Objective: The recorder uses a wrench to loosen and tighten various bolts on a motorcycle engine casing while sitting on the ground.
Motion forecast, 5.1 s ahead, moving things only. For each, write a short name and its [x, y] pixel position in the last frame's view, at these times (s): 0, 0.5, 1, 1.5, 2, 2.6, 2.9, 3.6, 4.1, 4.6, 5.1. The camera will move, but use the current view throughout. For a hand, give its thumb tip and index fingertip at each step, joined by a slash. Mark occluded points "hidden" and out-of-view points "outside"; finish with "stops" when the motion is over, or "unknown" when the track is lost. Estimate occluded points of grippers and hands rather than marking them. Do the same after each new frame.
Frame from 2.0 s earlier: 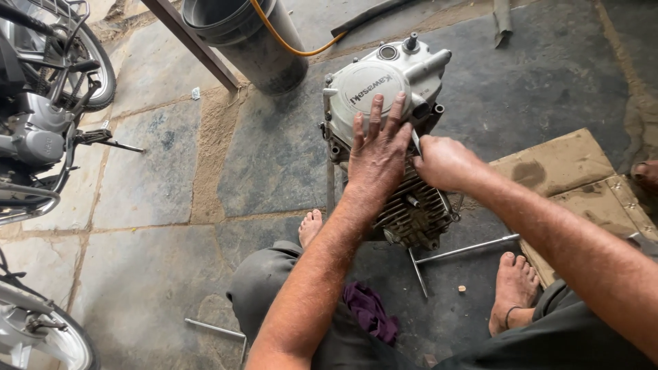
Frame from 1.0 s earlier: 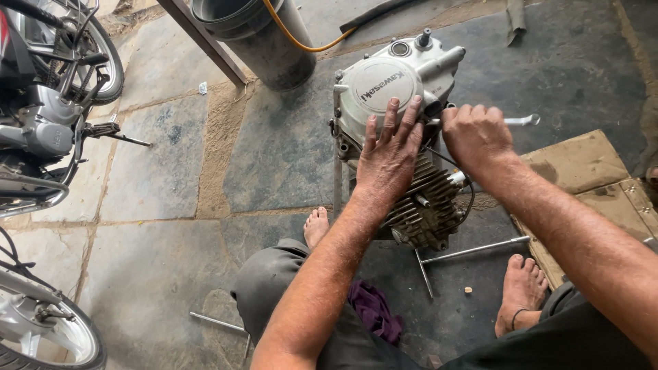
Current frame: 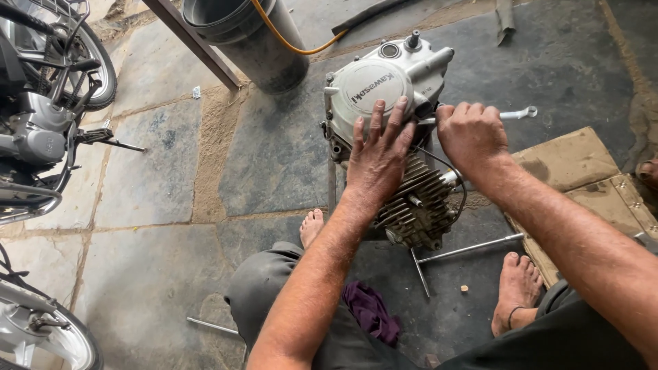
long silver ring wrench: [479, 118] [440, 171] [474, 133] [465, 156] [471, 140] [470, 144] [447, 166] [480, 114] [465, 160] [481, 123] [449, 167]
left hand: [398, 149]/[410, 124] [406, 155]/[410, 124] [395, 147]/[412, 118] [403, 149]/[410, 127] [398, 152]/[413, 115] [406, 138]/[405, 135] [412, 150]/[418, 126] [411, 149]/[415, 127] [409, 148]/[420, 118] [403, 150]/[416, 122] [412, 152]/[419, 120]
right hand: [454, 120]/[462, 118] [429, 159]/[436, 158] [459, 133]/[461, 128] [443, 148]/[449, 141] [459, 139]/[460, 137] [447, 138]/[452, 135] [435, 164]/[442, 157] [458, 120]/[463, 120] [453, 156]/[456, 152] [459, 124]/[465, 122] [444, 161]/[448, 149]

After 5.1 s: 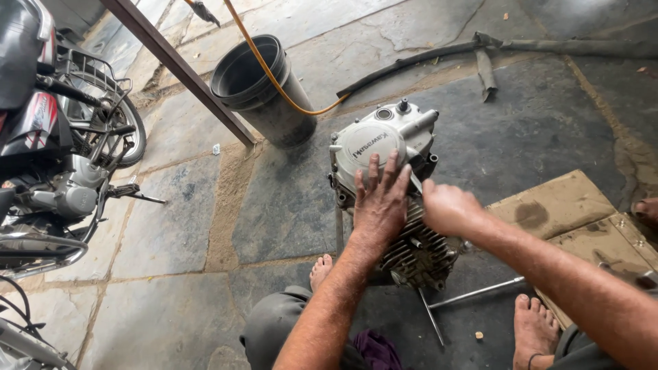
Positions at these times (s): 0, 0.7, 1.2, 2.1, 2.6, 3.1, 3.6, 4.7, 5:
long silver ring wrench: [437, 210] [458, 161] [435, 212] [459, 173] [433, 216] [458, 182] [454, 183] [457, 163] [431, 217]
right hand: [432, 204]/[435, 194] [440, 166]/[446, 163] [433, 206]/[432, 196] [441, 172]/[446, 173] [425, 207]/[428, 197] [440, 180]/[444, 178] [435, 181]/[438, 176] [435, 169]/[442, 166] [427, 208]/[429, 202]

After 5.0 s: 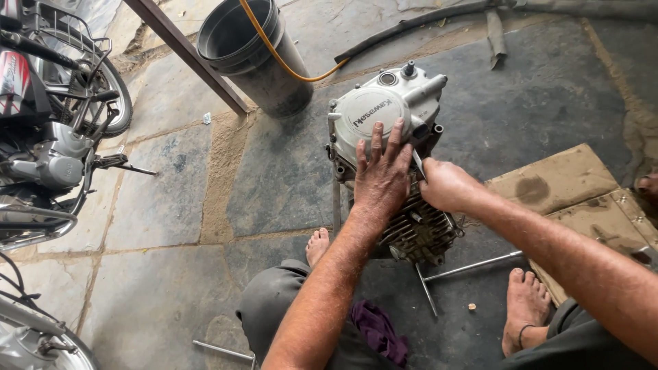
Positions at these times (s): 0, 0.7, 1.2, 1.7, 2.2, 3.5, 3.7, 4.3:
long silver ring wrench: [436, 191] [472, 144] [443, 188] [463, 166] [471, 136] [474, 140] [462, 171] [470, 165]
left hand: [403, 172]/[407, 145] [408, 179]/[411, 147] [404, 164]/[406, 149] [405, 176]/[403, 129] [399, 172]/[407, 149] [412, 182]/[411, 149] [412, 183]/[411, 151] [411, 182]/[408, 137]
right hand: [432, 181]/[435, 175] [450, 146]/[456, 141] [433, 181]/[438, 172] [457, 163]/[456, 161] [448, 143]/[453, 137] [452, 141]/[460, 140] [442, 163]/[448, 158] [460, 170]/[459, 163]

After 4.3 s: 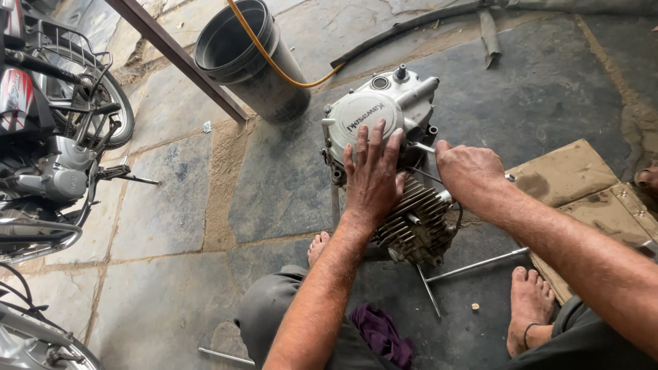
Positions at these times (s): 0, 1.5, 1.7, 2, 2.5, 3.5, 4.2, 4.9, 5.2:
long silver ring wrench: [463, 160] [461, 148] [463, 137] [435, 180] [446, 181] [446, 182] [442, 181] [446, 166] [451, 162]
left hand: [405, 180]/[399, 134] [399, 165]/[403, 150] [401, 170]/[401, 153] [416, 165]/[410, 134] [437, 192]/[415, 200] [371, 208]/[363, 206] [396, 161]/[379, 152] [372, 127]/[352, 100] [387, 138]/[350, 100]
right hand: [452, 166]/[452, 159] [444, 148]/[450, 147] [442, 142]/[448, 140] [434, 173]/[436, 162] [438, 177]/[435, 165] [443, 179]/[438, 168] [443, 180]/[436, 169] [432, 158]/[437, 159] [433, 160]/[436, 154]

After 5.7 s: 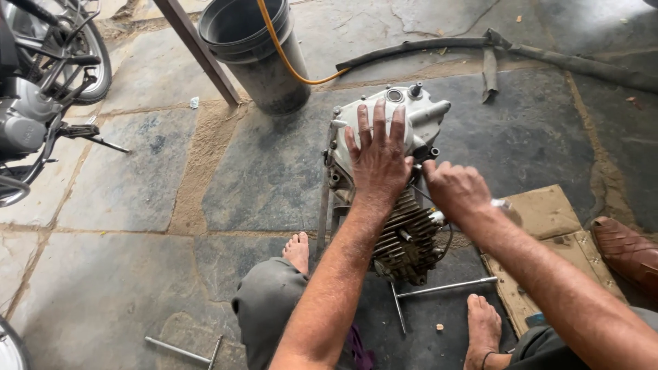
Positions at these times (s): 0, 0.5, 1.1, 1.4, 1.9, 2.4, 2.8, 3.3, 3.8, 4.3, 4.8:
long silver ring wrench: [459, 186] [439, 199] [456, 192] [459, 171] [437, 212] [457, 178] [422, 215] [453, 180] [452, 195] [438, 207] [427, 218]
left hand: [415, 164]/[399, 109] [396, 154]/[391, 105] [374, 193]/[402, 161] [381, 177]/[408, 160] [391, 171]/[403, 166] [390, 174]/[407, 164] [391, 173]/[402, 167] [381, 190]/[418, 133] [387, 155]/[410, 141] [389, 162]/[407, 149] [389, 160]/[406, 145]
right hand: [435, 173]/[441, 171] [434, 195]/[426, 190] [430, 174]/[426, 197] [430, 170]/[435, 176] [423, 189]/[416, 197] [433, 170]/[432, 181] [413, 187]/[407, 193] [429, 170]/[428, 177] [436, 180]/[429, 189] [420, 179]/[414, 185] [419, 206]/[413, 212]

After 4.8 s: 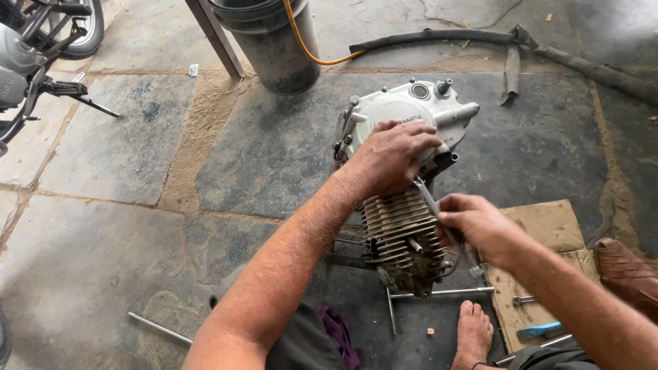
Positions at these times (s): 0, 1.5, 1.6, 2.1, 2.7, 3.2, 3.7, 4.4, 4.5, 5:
long silver ring wrench: [447, 226] [475, 190] [471, 191] [474, 196] [471, 202] [452, 214] [479, 185] [479, 201] [480, 197] [475, 177]
left hand: [417, 161]/[437, 146] [435, 134]/[428, 109] [433, 134]/[427, 111] [428, 132]/[422, 108] [435, 135]/[429, 111] [426, 131]/[419, 106] [432, 133]/[426, 109] [432, 133]/[424, 110] [432, 134]/[425, 110] [436, 137]/[429, 113]
right hand: [441, 213]/[431, 218] [455, 179]/[453, 186] [457, 181]/[452, 186] [462, 191]/[453, 198] [455, 187]/[448, 196] [440, 203]/[433, 208] [455, 174]/[453, 177] [458, 190]/[453, 198] [461, 186]/[457, 195] [449, 174]/[451, 176]

